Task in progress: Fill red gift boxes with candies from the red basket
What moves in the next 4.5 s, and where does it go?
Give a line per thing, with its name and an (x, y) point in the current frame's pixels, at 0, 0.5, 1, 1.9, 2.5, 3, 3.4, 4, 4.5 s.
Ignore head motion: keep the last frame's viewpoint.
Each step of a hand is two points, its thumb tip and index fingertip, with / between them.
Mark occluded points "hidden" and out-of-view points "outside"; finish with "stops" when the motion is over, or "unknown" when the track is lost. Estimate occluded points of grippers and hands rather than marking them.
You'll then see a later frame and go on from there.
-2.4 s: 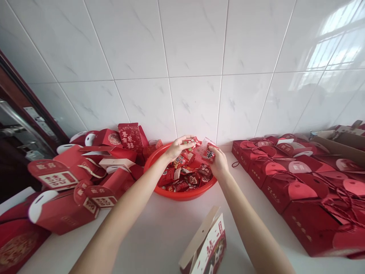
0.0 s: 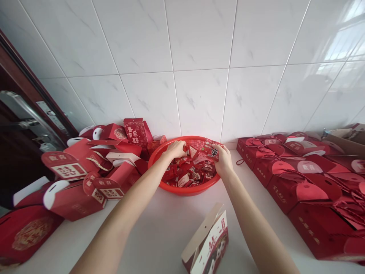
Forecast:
left hand: (186, 158)/(187, 153) (191, 174)/(195, 169) (191, 155)/(196, 153) (190, 154)/(195, 156) (195, 177)/(199, 172) (191, 185)/(203, 180) (191, 161)/(196, 158) (201, 170)/(206, 167) (196, 154)/(199, 156)

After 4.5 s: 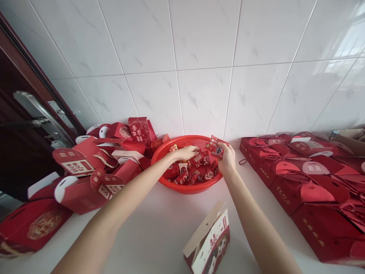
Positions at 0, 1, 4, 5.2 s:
left hand: (198, 154)/(201, 155) (198, 185)/(201, 180) (189, 165)/(188, 162) (202, 143)/(200, 144)
right hand: (217, 143)/(221, 144) (216, 143)/(219, 144) (214, 144)/(217, 144) (205, 145)/(208, 144)

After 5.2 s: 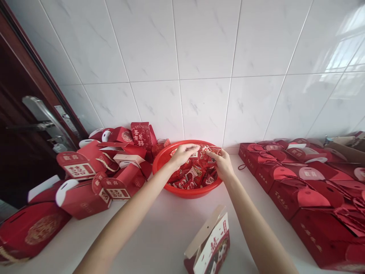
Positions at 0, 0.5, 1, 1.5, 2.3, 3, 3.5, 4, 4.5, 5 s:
red and white gift bag with cartoon couple: (209, 244) (209, 244) (209, 244) (209, 244) (215, 234) (210, 223) (209, 224) (208, 224) (206, 218) (206, 219)
handful of red wrapped candies: (210, 154) (209, 155) (208, 155) (223, 151) (232, 188) (228, 199) (215, 216) (220, 204) (226, 190) (208, 194)
left hand: (203, 148)/(201, 149) (200, 158)/(200, 155) (203, 156)/(201, 155) (199, 272)/(213, 261) (216, 223)/(216, 196) (213, 244)/(217, 198) (209, 242)/(214, 193) (208, 241)/(214, 195) (201, 206)/(201, 202) (203, 218)/(207, 189)
right hand: (206, 150)/(208, 149) (204, 152)/(207, 150) (204, 151)/(206, 150) (224, 148)/(227, 146) (224, 196)/(221, 191) (222, 215)/(216, 208) (216, 225)/(209, 229) unknown

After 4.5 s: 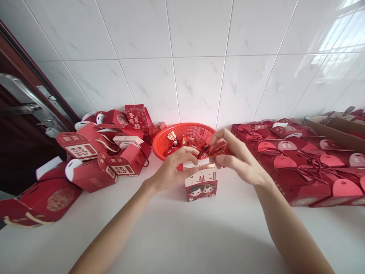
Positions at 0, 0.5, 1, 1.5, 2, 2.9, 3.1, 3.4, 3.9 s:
red and white gift bag with cartoon couple: (201, 183) (201, 184) (202, 184) (204, 184) (194, 174) (198, 175) stops
handful of red wrapped candies: (217, 151) (203, 156) hidden hidden hidden hidden hidden hidden hidden
left hand: (198, 168)/(198, 166) (199, 177)/(202, 158) (198, 181)/(202, 157) (198, 180)/(204, 166) (184, 154)/(184, 139) (188, 157)/(187, 149) (189, 158)/(189, 153) (190, 161)/(190, 155) (193, 160)/(195, 151)
right hand: (215, 156)/(213, 149) (204, 156)/(200, 154) (204, 165)/(193, 164) (216, 172)/(207, 149) (202, 160)/(198, 158) (207, 158)/(199, 147) (208, 156)/(200, 150) (205, 152)/(197, 148) (204, 157)/(202, 159)

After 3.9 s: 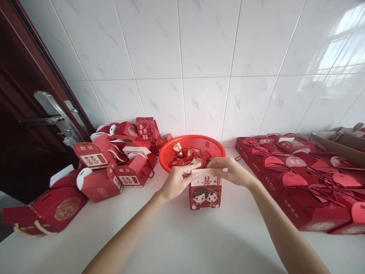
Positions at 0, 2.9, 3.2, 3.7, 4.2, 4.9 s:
red gift box with cord handles and white interior: (133, 171) (133, 171) (133, 171) (147, 181) (156, 182) (162, 189)
left hand: (200, 174)/(201, 163) outside (130, 154)/(134, 153) (148, 185)/(155, 182) (152, 196)/(161, 173) (155, 181)/(161, 175)
right hand: (210, 171)/(209, 172) outside outside (171, 223)/(167, 219) (177, 215)/(171, 205) (170, 212)/(165, 193)

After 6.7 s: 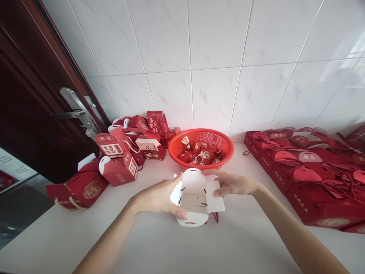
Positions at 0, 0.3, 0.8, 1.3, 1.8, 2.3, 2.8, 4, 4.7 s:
left hand: (189, 221)/(197, 177) (190, 225)/(198, 178) (194, 207)/(191, 167) (190, 184)/(188, 165) (194, 170)/(199, 157) (199, 145)/(198, 147) (206, 157)/(203, 156) (210, 151)/(211, 150) (200, 150)/(204, 141)
right hand: (214, 196)/(200, 174) (214, 198)/(200, 176) (215, 191)/(206, 176) (219, 176)/(212, 174) (213, 189)/(215, 191) (211, 181)/(213, 184) stops

